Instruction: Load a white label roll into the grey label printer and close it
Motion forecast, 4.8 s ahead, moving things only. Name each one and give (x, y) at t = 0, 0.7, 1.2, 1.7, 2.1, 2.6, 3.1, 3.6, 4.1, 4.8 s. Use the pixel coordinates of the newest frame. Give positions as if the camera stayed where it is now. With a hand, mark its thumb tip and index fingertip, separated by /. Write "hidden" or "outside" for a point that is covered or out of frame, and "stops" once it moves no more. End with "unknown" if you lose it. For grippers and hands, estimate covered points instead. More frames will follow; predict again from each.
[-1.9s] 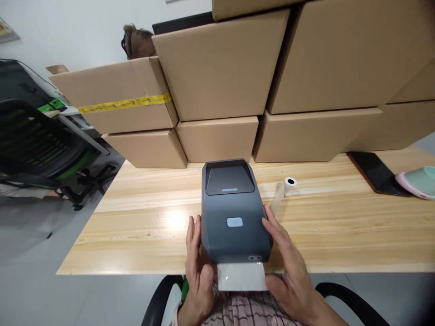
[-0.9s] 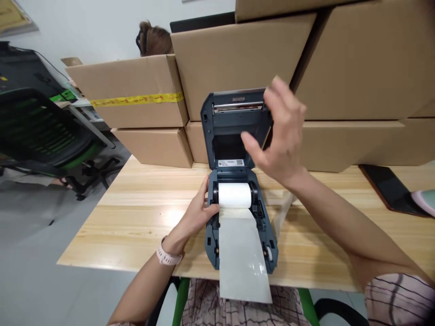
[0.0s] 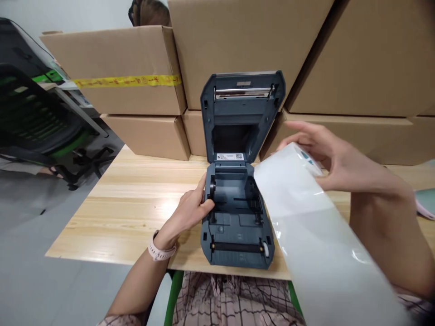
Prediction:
grey label printer lid: (239, 115) (239, 115) (239, 115) (239, 115) (239, 115) (239, 115) (239, 115) (239, 115) (236, 115) (237, 209)
wide white label roll: (289, 168) (275, 172) stops
narrow white label roll: (297, 190) (297, 190) (247, 200) (231, 207) (231, 199) stops
left hand: (207, 201)/(211, 172) (208, 200)/(210, 171) (208, 201)/(212, 172) (210, 201)/(213, 175) (212, 200)/(213, 174) (216, 199)/(212, 173) (219, 198)/(212, 172) (213, 189)/(211, 174) (201, 238)/(201, 216) (222, 264)/(235, 239)
right hand: (288, 181)/(281, 126) (304, 189)/(292, 166) (252, 210)/(238, 201) (228, 209)/(220, 203) (253, 320)/(226, 242) (254, 274)/(235, 259) (254, 282)/(236, 262) (257, 319)/(236, 270) (312, 44)/(264, 55) (283, 269)/(252, 245)

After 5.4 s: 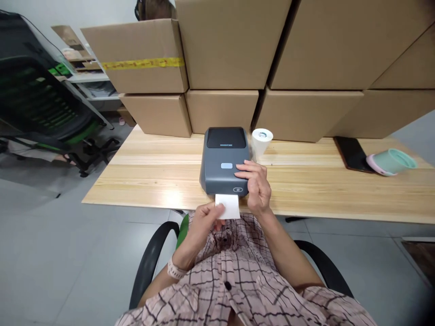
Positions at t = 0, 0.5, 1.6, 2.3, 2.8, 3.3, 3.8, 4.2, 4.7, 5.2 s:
grey label printer lid: (226, 160) (226, 160) (228, 90) (227, 86) stops
wide white label roll: (261, 141) (261, 141) (261, 141) (261, 141) (261, 141) (261, 141) (270, 128) (224, 149) stops
narrow white label roll: (223, 160) (223, 160) (223, 160) (221, 160) (282, 143) (279, 148) stops
left hand: (221, 204)/(222, 222) (193, 197)/(202, 201) (217, 155)/(204, 137) (208, 160)/(201, 135) (208, 159)/(204, 134) (210, 158)/(204, 136) (209, 159)/(206, 135) (207, 159)/(202, 131) (207, 159)/(203, 133) (227, 177)/(237, 154)
right hand: (252, 180)/(232, 176) (221, 180)/(223, 169) (238, 91)/(255, 43) (224, 158)/(218, 161) (282, 149)/(272, 141) (281, 145)/(276, 127) (268, 124)/(260, 116) (218, 157)/(214, 145) (223, 168)/(216, 157) (228, 213)/(223, 186)

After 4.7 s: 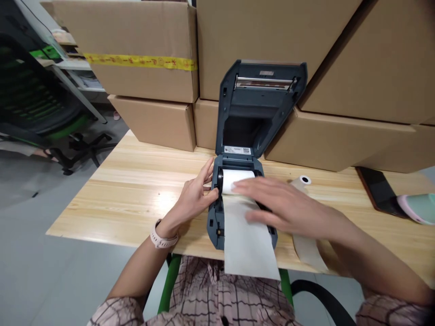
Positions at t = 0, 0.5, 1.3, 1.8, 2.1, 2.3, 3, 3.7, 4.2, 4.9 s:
grey label printer lid: (258, 107) (258, 107) (254, 108) (253, 192) (245, 199) (245, 200) (245, 199) (245, 199) (255, 180) (252, 107)
wide white label roll: (238, 181) (282, 168) stops
left hand: (217, 191)/(213, 156) (246, 229)/(263, 199) (255, 249)/(258, 218) (190, 241)/(201, 223) (228, 217)/(209, 181) (229, 220)/(211, 184) (235, 258)/(230, 283) (204, 233)/(204, 206) unknown
right hand: (244, 218)/(230, 194) (246, 286)/(237, 234) (302, 55)/(314, 18) (306, 266)/(255, 216) (275, 257)/(252, 227) (272, 254)/(251, 230) (268, 250)/(251, 225) (278, 242)/(283, 211) (301, 246)/(300, 194) (271, 103)/(296, 57)

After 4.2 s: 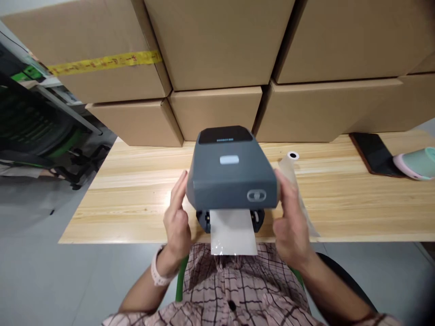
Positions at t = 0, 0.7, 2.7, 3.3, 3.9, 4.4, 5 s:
grey label printer lid: (230, 163) (223, 91) (225, 89) (225, 89) (225, 89) (225, 89) (222, 93)
narrow white label roll: (292, 158) (292, 158) (304, 168) (224, 182) stops
right hand: (275, 218)/(274, 169) (237, 84)/(252, 28) (293, 172)/(270, 165) (225, 208)/(215, 191) (228, 238)/(221, 219) (228, 263)/(216, 234) outside/(226, 34)

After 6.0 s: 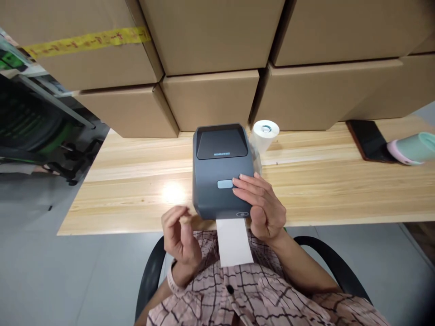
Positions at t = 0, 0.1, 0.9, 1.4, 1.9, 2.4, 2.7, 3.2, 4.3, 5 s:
grey label printer lid: (224, 172) (224, 172) (224, 172) (225, 153) (219, 86) (216, 71) stops
wide white label roll: (264, 136) (264, 136) (264, 136) (264, 136) (264, 136) (264, 136) (264, 136) (264, 136) (266, 115) (214, 157)
narrow white label roll: (221, 169) (221, 169) (221, 169) (221, 169) (221, 169) (221, 169) (219, 165) (291, 156) hidden (286, 149)
left hand: (188, 220)/(196, 207) (200, 222)/(207, 229) (179, 212)/(190, 216) (188, 207)/(193, 178) (215, 163)/(196, 134) (209, 166)/(196, 137) (202, 170)/(191, 137) (202, 169)/(195, 138) stops
right hand: (255, 207)/(233, 189) (254, 206)/(232, 190) (215, 230)/(215, 191) (271, 206)/(273, 155) (237, 95)/(274, 6) (228, 130)/(215, 124) (223, 165)/(219, 168) (287, 164)/(267, 155) (260, 111)/(245, 100) (212, 179)/(203, 156)

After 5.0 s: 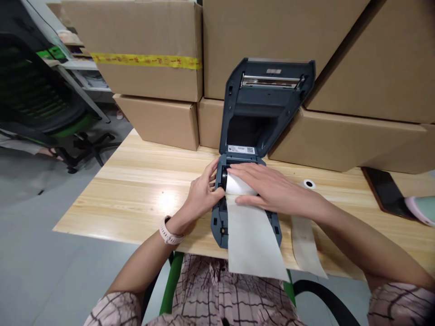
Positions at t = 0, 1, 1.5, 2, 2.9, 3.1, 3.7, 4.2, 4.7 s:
grey label printer lid: (264, 107) (264, 107) (262, 111) (252, 196) (250, 198) (250, 198) (250, 198) (250, 198) (256, 186)
left hand: (221, 190)/(221, 157) (253, 254)/(261, 213) (237, 257)/(259, 245) (238, 284)/(230, 257) (202, 252)/(209, 266) (240, 269)/(230, 310) (245, 265)/(235, 297) (213, 239)/(209, 205) (208, 237)/(213, 192)
right hand: (235, 203)/(227, 176) (318, 198)/(308, 168) (347, 76)/(293, 74) (288, 278)/(267, 228) (274, 255)/(262, 233) (275, 253)/(261, 234) (256, 234)/(251, 218) (275, 252)/(284, 212) (312, 269)/(305, 201)

